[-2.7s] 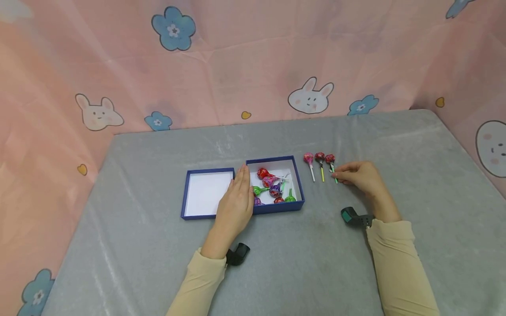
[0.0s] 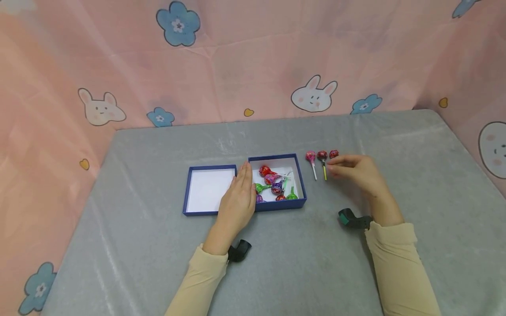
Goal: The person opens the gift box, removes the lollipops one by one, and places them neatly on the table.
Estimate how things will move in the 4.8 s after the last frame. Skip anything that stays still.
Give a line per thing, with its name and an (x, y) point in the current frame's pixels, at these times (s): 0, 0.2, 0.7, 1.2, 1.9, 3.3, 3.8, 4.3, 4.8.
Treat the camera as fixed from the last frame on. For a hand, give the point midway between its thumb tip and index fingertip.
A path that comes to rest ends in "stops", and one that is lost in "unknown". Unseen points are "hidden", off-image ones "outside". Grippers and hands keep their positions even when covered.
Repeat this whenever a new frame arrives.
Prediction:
green and red lollipop with white stick: (262, 187) (262, 187) (262, 187) (262, 187) (258, 187) (261, 183) (267, 172) (271, 168) (274, 170)
right hand: (334, 165) (327, 167) (307, 172) (279, 179) (265, 187) (267, 182) (273, 172) (277, 169) (279, 163)

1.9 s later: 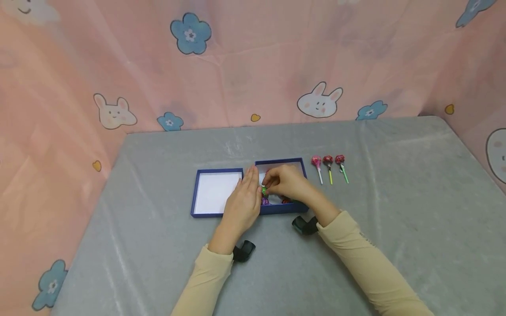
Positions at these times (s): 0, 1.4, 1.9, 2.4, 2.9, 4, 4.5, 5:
green and red lollipop with white stick: (264, 190) (267, 185) (274, 175) (278, 172) (280, 173) (325, 158) (352, 154) (358, 157)
right hand: (272, 190) (273, 185) (279, 175) (283, 172) (285, 166) (335, 149) (363, 146) (365, 148)

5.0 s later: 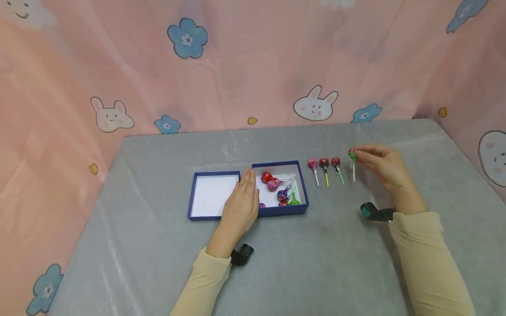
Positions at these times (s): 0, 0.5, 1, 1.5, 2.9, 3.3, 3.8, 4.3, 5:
right hand: (360, 150) (356, 156) (355, 158) (355, 158) (355, 162) (355, 161) (356, 160) (353, 157) (318, 163)

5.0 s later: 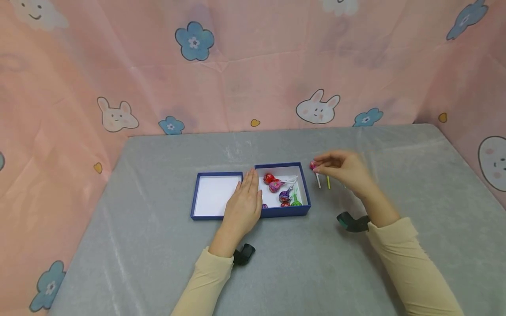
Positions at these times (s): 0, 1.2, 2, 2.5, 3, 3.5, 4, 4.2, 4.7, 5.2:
bright red lollipop with white stick: (271, 179) (271, 179) (271, 179) (272, 181) (272, 180) (285, 174) (303, 178) (304, 178) (308, 182) (312, 186)
right hand: (321, 165) (287, 179) (293, 182) (292, 185) (292, 184) (305, 182) (323, 188) (323, 189) (325, 192) (325, 199)

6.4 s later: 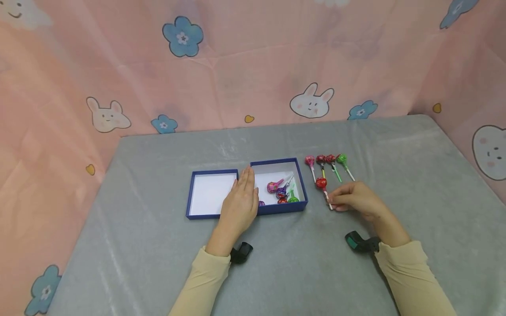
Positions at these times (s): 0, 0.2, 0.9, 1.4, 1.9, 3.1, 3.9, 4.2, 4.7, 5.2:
right hand: (334, 199) (334, 200) (333, 200) (334, 200) (334, 199) (329, 193) (301, 179) (288, 179) (279, 181) (276, 182)

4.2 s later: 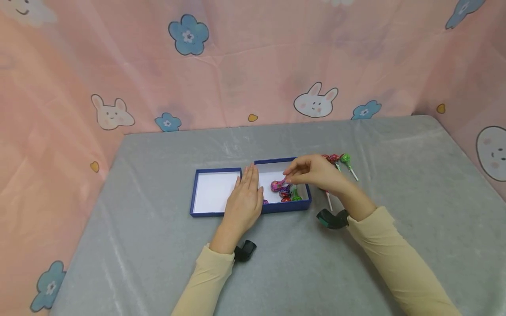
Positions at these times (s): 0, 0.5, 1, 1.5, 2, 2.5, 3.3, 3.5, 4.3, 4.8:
pink and red lollipop with white stick: (277, 185) (277, 185) (277, 186) (277, 186) (276, 186) (274, 185) (277, 181) (281, 179) (313, 170) (336, 172)
right hand: (292, 178) (283, 180) (280, 181) (280, 185) (281, 186) (280, 185) (284, 180) (289, 179) (319, 169) (343, 170)

